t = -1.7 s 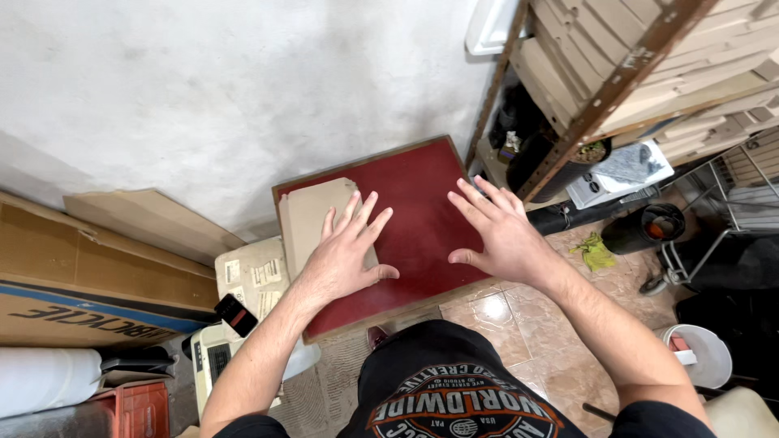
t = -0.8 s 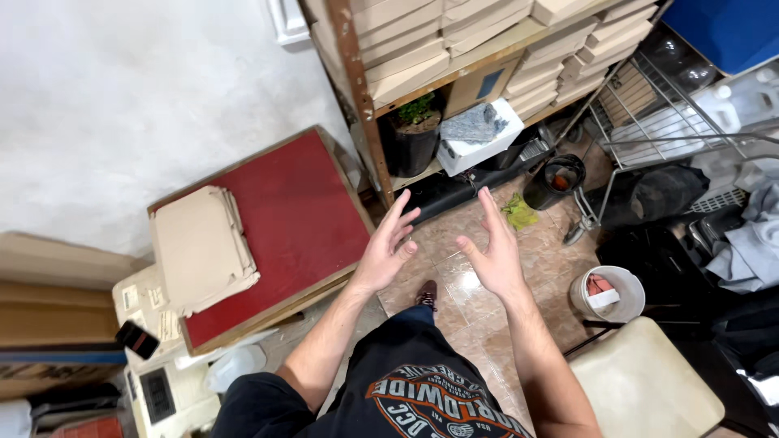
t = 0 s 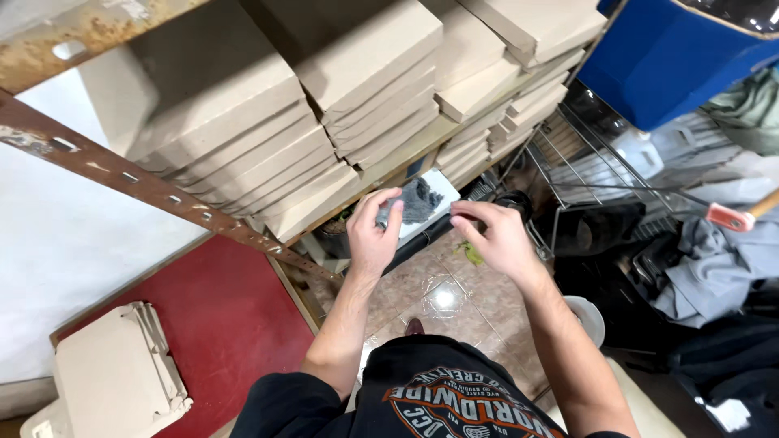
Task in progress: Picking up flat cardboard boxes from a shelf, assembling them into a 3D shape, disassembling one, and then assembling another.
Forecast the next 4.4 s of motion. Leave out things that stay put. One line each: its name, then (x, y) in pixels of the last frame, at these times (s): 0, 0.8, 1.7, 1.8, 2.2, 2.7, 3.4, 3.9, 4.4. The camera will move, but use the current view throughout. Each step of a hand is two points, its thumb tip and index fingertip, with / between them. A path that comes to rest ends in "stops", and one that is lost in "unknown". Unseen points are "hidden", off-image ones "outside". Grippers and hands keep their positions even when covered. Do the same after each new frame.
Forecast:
cardboard box lid with thumb notch: hidden (396, 112) (423, 110) (426, 107) (442, 105) (544, 153) (440, 248) (368, 324) (299, 386)
left hand: (399, 201)/(399, 189) (379, 160)/(347, 147) (384, 155)/(349, 134) (396, 149)/(366, 126) (340, 131)/(353, 106) (373, 144)/(361, 125) (385, 289)/(370, 290) (320, 370)/(317, 383) (250, 433)/outside
right hand: (454, 221)/(449, 209) (424, 72)/(431, 57) (466, 67)/(459, 57) (459, 80)/(457, 57) (503, 74)/(495, 53) (649, 116)/(618, 91) (487, 221)/(478, 203) (407, 281)/(406, 265) (339, 330)/(340, 318)

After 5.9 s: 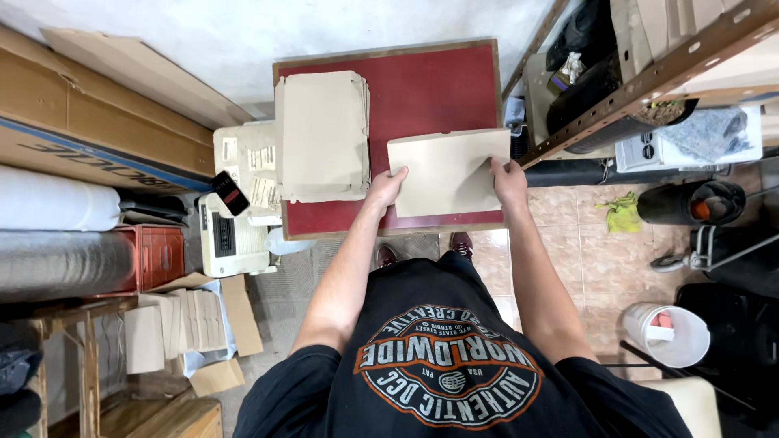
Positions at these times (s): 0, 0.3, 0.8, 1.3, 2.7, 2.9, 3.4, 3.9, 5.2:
cardboard box lid with thumb notch: (448, 172) (436, 162) (450, 156) (444, 138) (441, 197) (458, 205) (466, 215) (470, 210) (473, 220)
left hand: (409, 167)/(399, 173) (360, 130)/(378, 151) (340, 109)/(389, 106) (364, 134)/(361, 108) (438, 93)/(437, 102) (439, 98)/(435, 105) (434, 112)/(429, 117) (447, 111)/(437, 118) (444, 123)/(433, 117)
right hand: (490, 157)/(502, 162) (513, 150)/(497, 145) (561, 144)/(527, 169) (519, 124)/(523, 98) (464, 98)/(462, 99) (448, 104)/(453, 111) (446, 119)/(457, 126) (457, 115)/(461, 119) (461, 124)/(456, 121)

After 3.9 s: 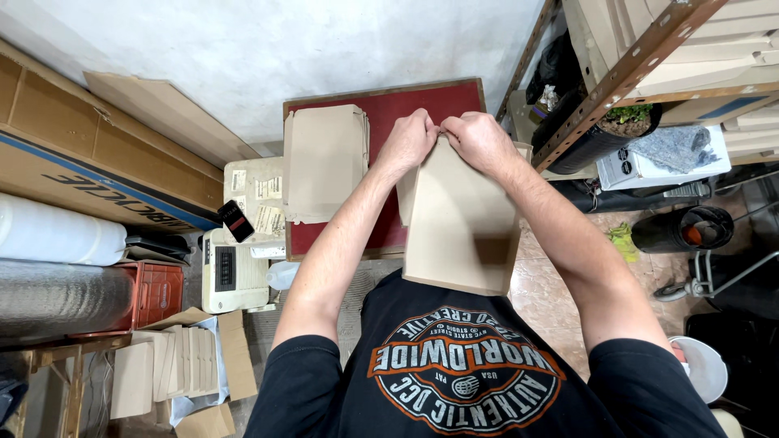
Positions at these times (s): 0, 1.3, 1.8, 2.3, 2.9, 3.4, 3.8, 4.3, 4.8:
cardboard box lid with thumb notch: (463, 217) (466, 229) (468, 224) (454, 177) (468, 207) (475, 213) (485, 214) (482, 215) (470, 209)
left hand: (438, 128)/(429, 134) (436, 140)/(425, 137) (421, 129)/(423, 128) (391, 134)/(393, 128) (427, 172)/(423, 172) (429, 148)/(434, 145) (424, 151)/(426, 157) (412, 150)/(413, 154) (420, 166)/(425, 161)
right hand: (447, 131)/(450, 135) (451, 141)/(446, 137) (459, 137)/(454, 137) (483, 135)/(480, 100) (464, 139)/(461, 137) (449, 150)/(447, 146) (445, 156)/(442, 158) (446, 154)/(442, 157) (427, 160)/(428, 158)

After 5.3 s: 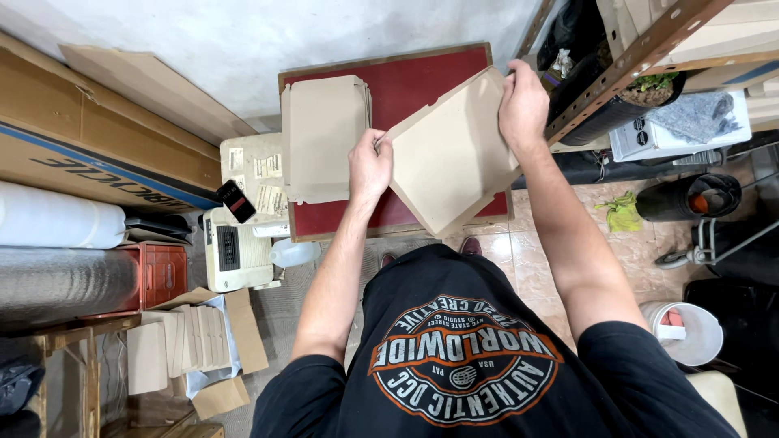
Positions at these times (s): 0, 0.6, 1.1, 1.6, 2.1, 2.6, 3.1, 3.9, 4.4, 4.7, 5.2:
cardboard box lid with thumb notch: (450, 151) (433, 182) (447, 207) (478, 202) (502, 199) (511, 191) (500, 171) (490, 197) (487, 185) (479, 171) (443, 139)
left hand: (384, 140)/(388, 147) (407, 128)/(404, 106) (398, 129)/(403, 129) (424, 129)/(421, 137) (433, 129)/(434, 136) (454, 139)/(448, 137) (420, 162)/(426, 169) (426, 128)/(431, 127) (411, 116)/(413, 120) (409, 119)/(411, 114) (358, 121)/(366, 120)
right hand: (512, 78)/(510, 64) (425, 106)/(422, 103) (416, 122)/(421, 125) (439, 123)/(441, 131) (454, 124)/(453, 128) (452, 132)/(457, 139) (484, 96)/(478, 84) (446, 129)/(440, 136) (444, 118)/(436, 125) (443, 113)/(442, 107) (524, 91)/(530, 91)

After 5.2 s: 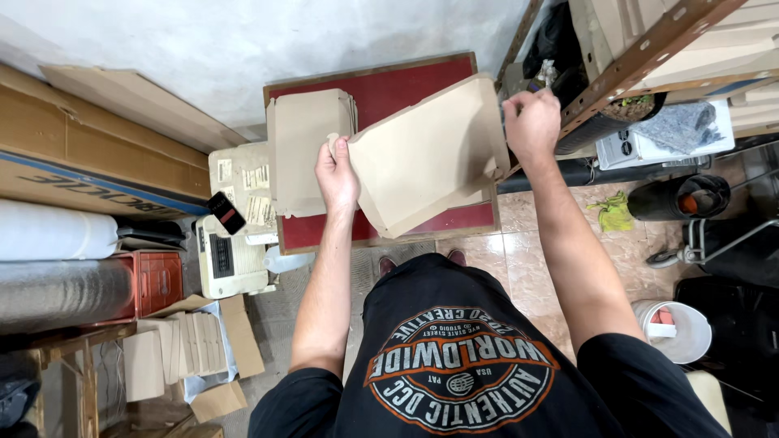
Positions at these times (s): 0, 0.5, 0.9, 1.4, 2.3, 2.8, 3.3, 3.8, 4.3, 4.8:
cardboard box lid with thumb notch: (424, 156) (474, 120) (475, 91) (398, 126) (320, 156) (327, 159) (327, 154) (334, 157) (327, 155) (324, 154)
left hand: (338, 140)/(347, 139) (449, 188)/(452, 181) (451, 182)/(451, 179) (360, 162)/(328, 155) (304, 174)/(287, 162) (325, 133)/(300, 113) (323, 136)/(306, 116) (317, 157)/(287, 159) (300, 162)/(285, 169) (298, 159)/(282, 168)
right hand: (505, 105)/(511, 105) (507, 78)/(490, 81) (479, 100)/(485, 88) (412, 127)/(411, 118) (344, 160)/(348, 134) (349, 189)/(332, 152) (325, 168)/(341, 126) (345, 173)/(385, 147) (350, 164)/(375, 159) (343, 163)/(374, 160)

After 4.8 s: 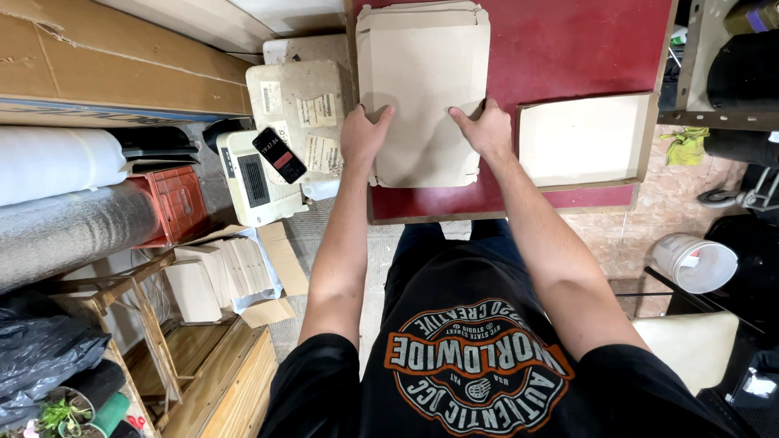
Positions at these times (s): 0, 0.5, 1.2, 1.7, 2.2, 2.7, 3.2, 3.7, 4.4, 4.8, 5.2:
cardboard box base tray: (584, 141) (584, 141) (584, 141) (560, 131) (583, 230) (621, 247) (613, 249) (580, 267) (627, 170) (594, 215) (584, 265)
left hand: (394, 107)/(360, 109) (401, 105)/(356, 107) (495, 145)/(488, 148) (550, 181)/(549, 180) (628, 193)/(629, 167) (614, 207)/(609, 201) (597, 226)/(593, 212) (588, 234)/(585, 214) (563, 264)/(536, 218) (517, 196)/(523, 170) (587, 219)/(576, 195)
right hand: (450, 112)/(484, 104) (444, 110)/(475, 110) (559, 150)/(565, 148) (608, 148)/(606, 138) (693, 179)/(678, 182) (693, 180)/(700, 172) (671, 195)/(669, 183) (615, 213)/(613, 207) (737, 171)/(752, 166) (698, 221)/(719, 222) (604, 216)/(606, 209)

